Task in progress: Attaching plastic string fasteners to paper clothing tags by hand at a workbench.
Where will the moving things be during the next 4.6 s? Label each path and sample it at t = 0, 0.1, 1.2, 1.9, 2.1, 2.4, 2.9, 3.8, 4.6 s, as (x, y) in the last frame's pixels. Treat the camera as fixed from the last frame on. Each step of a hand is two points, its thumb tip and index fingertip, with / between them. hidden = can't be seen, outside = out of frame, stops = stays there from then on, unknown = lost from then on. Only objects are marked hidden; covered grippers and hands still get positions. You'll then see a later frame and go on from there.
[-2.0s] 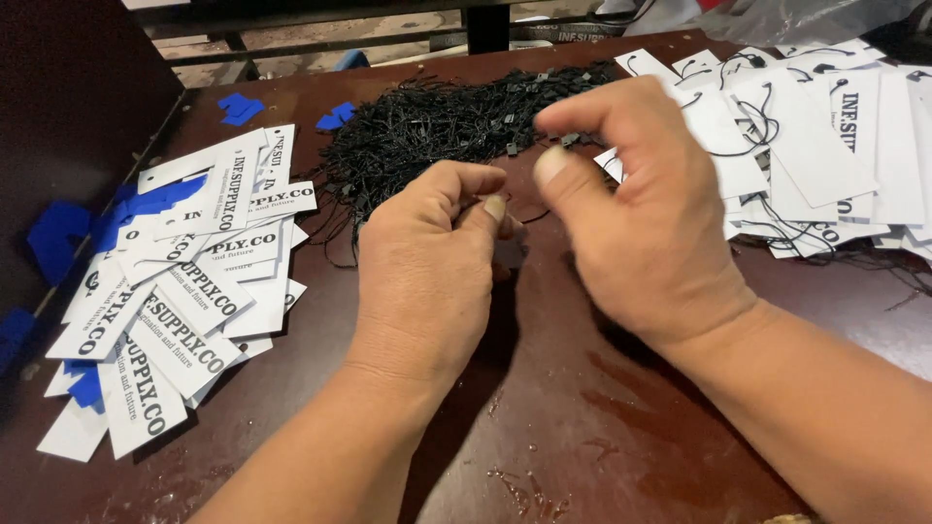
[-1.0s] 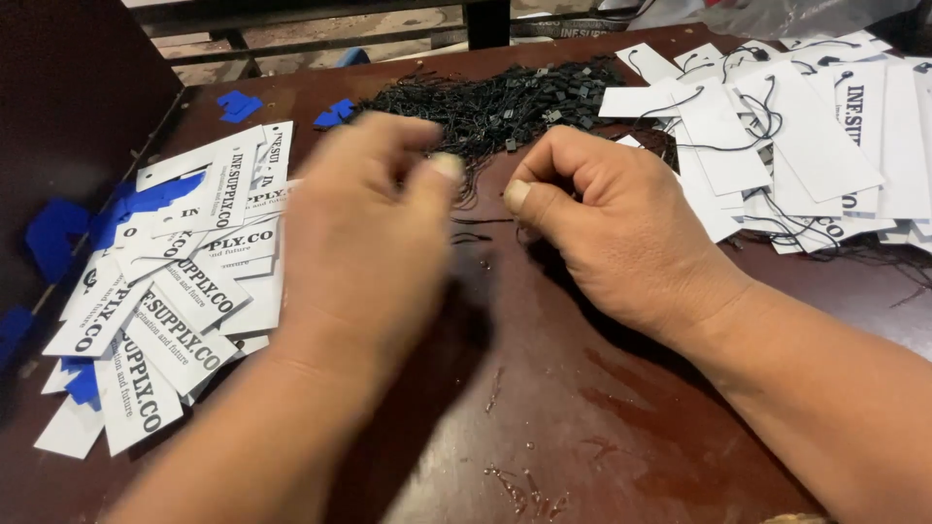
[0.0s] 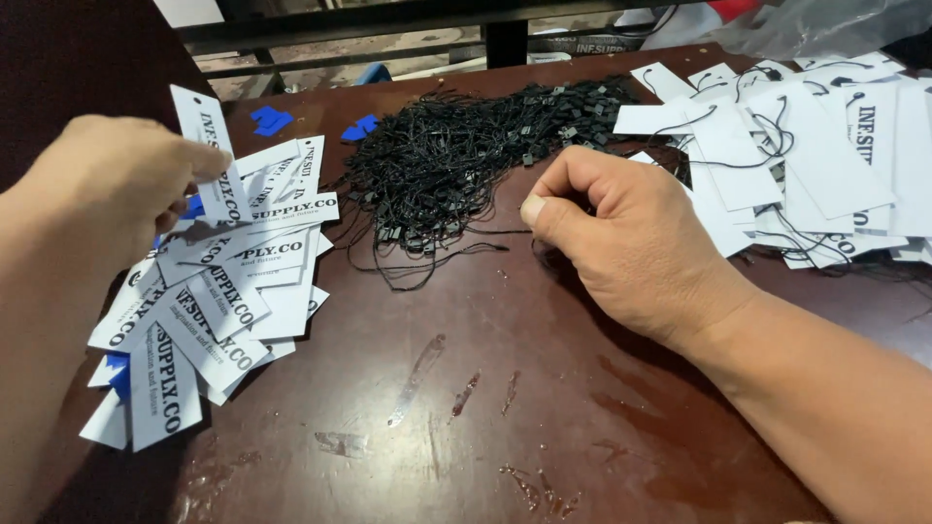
black string fastener: (507, 231) (506, 232) hidden hidden (535, 208) (535, 209) hidden hidden (533, 159)
white INF.SUPPLY.CO paper tag: (211, 156) (220, 149) (525, 242) (518, 249) (543, 251) (547, 257) (571, 264) (566, 267) (559, 215)
left hand: (229, 166)/(207, 177) (218, 177)/(230, 157) (520, 242)/(546, 193) (533, 224)/(556, 184) (522, 198)/(548, 194) (526, 202)/(531, 204) (518, 194)/(516, 218) (504, 198)/(499, 219) (478, 198)/(476, 223)
right hand: (535, 207)/(541, 235) (537, 205)/(541, 232) (559, 178)/(559, 188) (555, 184)/(552, 195) (552, 188)/(543, 197) (541, 190)/(535, 204) (548, 191)/(526, 218) (532, 217)/(510, 217) (571, 187)/(545, 182)

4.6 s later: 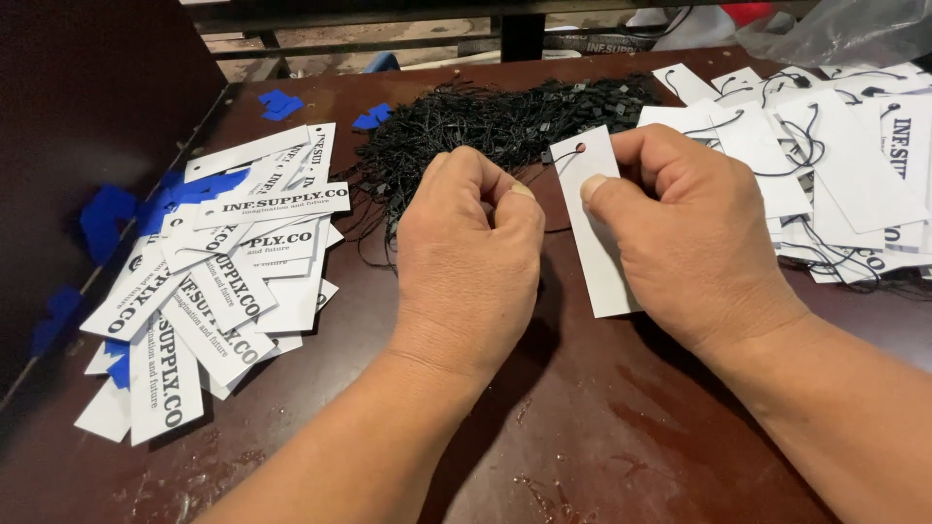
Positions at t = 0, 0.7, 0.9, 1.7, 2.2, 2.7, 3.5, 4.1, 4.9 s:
black string fastener: (562, 159) (561, 155) (545, 163) (652, 115) (689, 113) hidden hidden hidden hidden
white INF.SUPPLY.CO paper tag: (599, 221) (605, 211) (595, 217) (654, 176) (694, 158) (853, 148) stops
left hand: (502, 198)/(500, 223) (487, 180)/(451, 188) (484, 172)/(470, 178) (510, 226)/(505, 244) (521, 214)/(532, 220) (513, 213)/(527, 208) (496, 190)/(484, 152) (485, 195)/(480, 157) (500, 200)/(498, 169)
right hand: (600, 190)/(572, 184) (620, 172)/(608, 168) (610, 180)/(598, 181) (686, 132)/(687, 129) (712, 116)/(727, 83) unknown

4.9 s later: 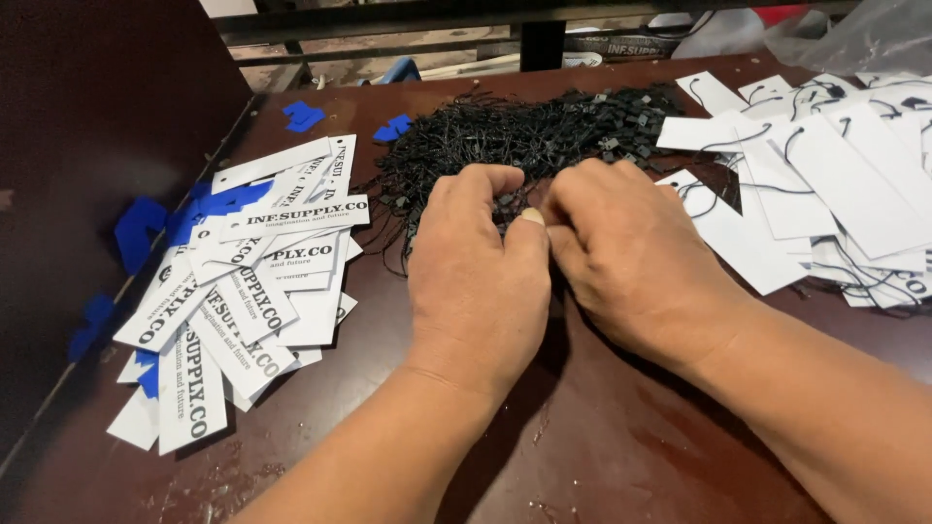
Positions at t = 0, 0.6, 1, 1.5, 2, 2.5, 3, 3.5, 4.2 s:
black string fastener: hidden (551, 193) (558, 186) (607, 161) (568, 174) (498, 190) (549, 201) (560, 161) (546, 202)
left hand: (523, 218)/(520, 186) (551, 227)/(551, 170) (561, 220)/(557, 154) (528, 194)/(532, 190) (501, 178)/(505, 196) (481, 168)/(477, 194) (533, 187)/(525, 199) (497, 181)/(501, 193) (537, 210)/(539, 178)
right hand: (553, 223)/(561, 231) (573, 189)/(558, 187) (576, 181)/(566, 195) (697, 102)/(677, 122) (640, 149)/(620, 140) (659, 143)/(640, 128) (548, 211)/(529, 194) (622, 147)/(601, 171) (570, 189)/(550, 153)

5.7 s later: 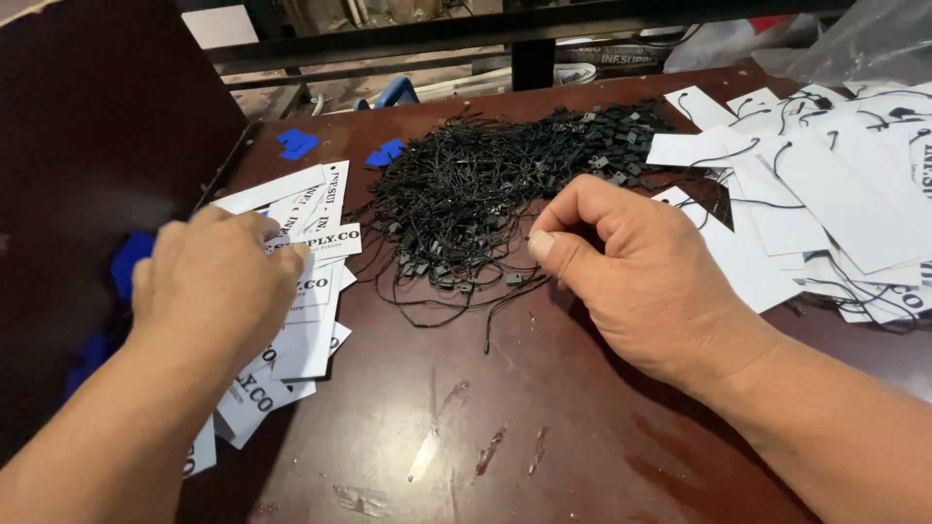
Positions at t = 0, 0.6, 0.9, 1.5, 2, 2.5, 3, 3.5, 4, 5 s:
white INF.SUPPLY.CO paper tag: (299, 245) (290, 250) (277, 241) (270, 237) (287, 202) (501, 274) (503, 254) (529, 306) (513, 309) (591, 290)
black string fastener: (513, 266) (512, 266) (510, 266) (508, 267) (513, 267) hidden hidden hidden (531, 227) (524, 220)
left hand: (294, 247)/(280, 239) (300, 243)/(241, 243) (266, 244)/(262, 239) (236, 268)/(261, 229) (258, 226)/(265, 208) (454, 253)/(461, 218) (485, 188)/(469, 161) (533, 222)/(544, 212) (517, 217)/(538, 228) (512, 234)/(516, 266)
right hand: (540, 237)/(545, 259) (540, 239)/(544, 260) (539, 239)/(541, 259) (536, 243)/(538, 260) (539, 240)/(541, 260) (541, 227)/(550, 248) (552, 206)/(555, 234) (555, 207)/(560, 228) (540, 224)/(543, 244) (541, 245)/(536, 263)

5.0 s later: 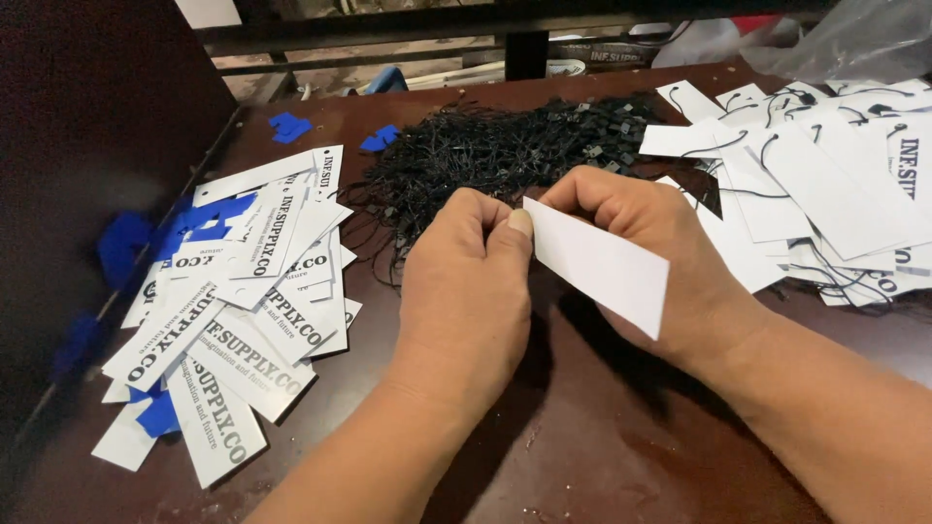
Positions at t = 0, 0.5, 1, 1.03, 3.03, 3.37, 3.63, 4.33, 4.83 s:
white INF.SUPPLY.CO paper tag: (597, 266) (572, 256) (594, 220) (598, 219) (893, 168) (893, 168) (893, 168) hidden hidden
black string fastener: (526, 203) (523, 200) (546, 162) (548, 162) hidden hidden hidden hidden hidden
left hand: (515, 217)/(518, 248) (482, 209)/(489, 225) (415, 200)/(414, 209) (415, 200)/(411, 213) (564, 287)/(554, 304) (561, 288)/(553, 298) (543, 275)/(540, 273) (550, 273)/(541, 174) (533, 247)/(536, 244)
right hand: (543, 227)/(538, 245) (567, 204)/(560, 216) (604, 170)/(604, 188) (608, 168)/(605, 185) (890, 99)/(875, 108) (625, 194)/(597, 193) (623, 179)/(595, 179) (587, 202)/(593, 205) (603, 181)/(601, 165)

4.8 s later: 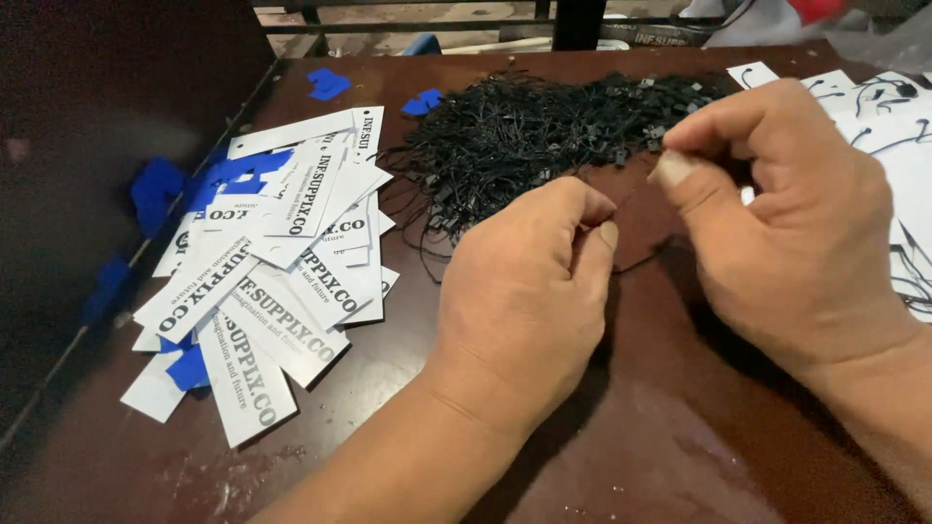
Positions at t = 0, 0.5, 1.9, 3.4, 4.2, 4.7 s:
black string fastener: (626, 204) (583, 189) (606, 212) (602, 221) (603, 220) (609, 218)
left hand: (601, 229)/(604, 227) (547, 200)/(560, 210) (600, 219)/(612, 124) (591, 209)/(589, 254) stops
right hand: (683, 163)/(684, 145) (743, 127)/(730, 114) (629, 211)/(621, 122) (611, 224)/(608, 228) (605, 223)/(603, 225) (613, 217)/(607, 233)

